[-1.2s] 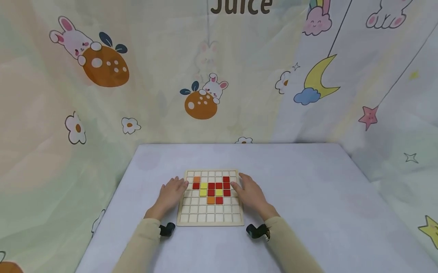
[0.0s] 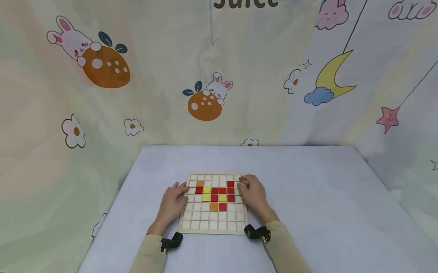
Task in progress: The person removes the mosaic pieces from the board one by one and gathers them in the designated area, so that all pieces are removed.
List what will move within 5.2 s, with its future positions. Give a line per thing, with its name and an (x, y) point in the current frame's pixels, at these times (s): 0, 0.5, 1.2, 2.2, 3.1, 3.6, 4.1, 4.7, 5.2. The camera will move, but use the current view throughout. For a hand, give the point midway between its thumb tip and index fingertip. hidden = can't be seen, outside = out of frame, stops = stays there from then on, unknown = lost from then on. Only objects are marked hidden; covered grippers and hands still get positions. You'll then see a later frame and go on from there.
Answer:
red square mosaic tile: (231, 199) (231, 199) (230, 198) (230, 197) (231, 196) (239, 190) (247, 185) (250, 184) (251, 184)
right hand: (240, 184) (238, 191) (234, 200) (232, 198) (230, 198) (239, 192) (248, 187) (251, 185) (251, 184)

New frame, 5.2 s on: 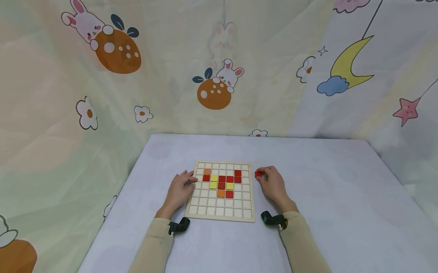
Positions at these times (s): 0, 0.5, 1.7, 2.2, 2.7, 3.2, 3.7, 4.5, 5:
right hand: (259, 175) (260, 174) (251, 176) (241, 183) (236, 188) (231, 194) (230, 197) stops

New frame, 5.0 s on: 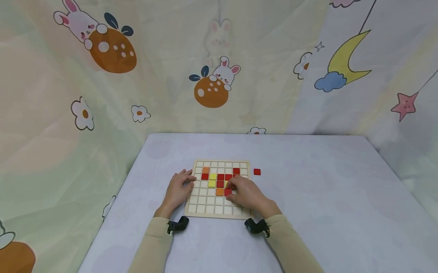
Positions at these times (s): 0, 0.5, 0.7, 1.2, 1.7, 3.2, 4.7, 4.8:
red square mosaic tile: (228, 192) (230, 190) (233, 186) (243, 179) (250, 175) (264, 172) stops
right hand: (228, 195) (229, 192) (232, 189) (243, 181) (250, 177) (266, 173) stops

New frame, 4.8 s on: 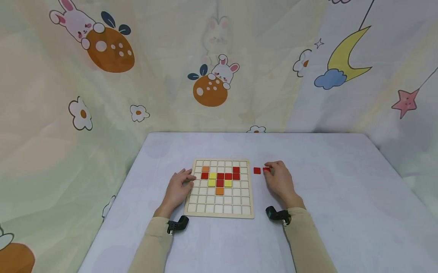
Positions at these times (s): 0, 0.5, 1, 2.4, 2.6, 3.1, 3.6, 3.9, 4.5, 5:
right hand: (267, 169) (254, 171) (242, 178) (232, 188) (231, 187) (230, 187) (230, 185) (229, 185) (228, 184) (232, 181)

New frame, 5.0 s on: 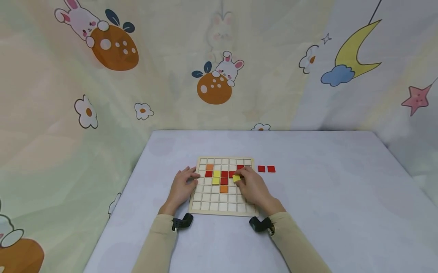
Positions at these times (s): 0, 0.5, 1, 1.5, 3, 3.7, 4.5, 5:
yellow square mosaic tile: (236, 178) (240, 176) (245, 174) (250, 171) (268, 168) (274, 166) (280, 167) (282, 169)
right hand: (236, 180) (240, 177) (244, 175) (251, 172) (269, 168) (276, 168) (282, 168) (285, 168)

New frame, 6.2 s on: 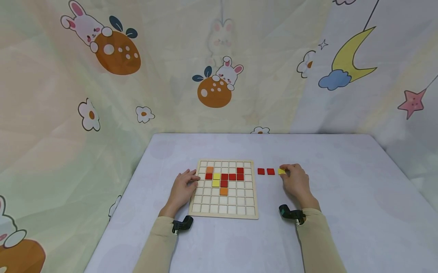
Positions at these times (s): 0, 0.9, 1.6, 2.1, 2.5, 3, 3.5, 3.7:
right hand: (284, 172) (278, 168) (266, 170) (260, 173) (256, 173) (253, 175) stops

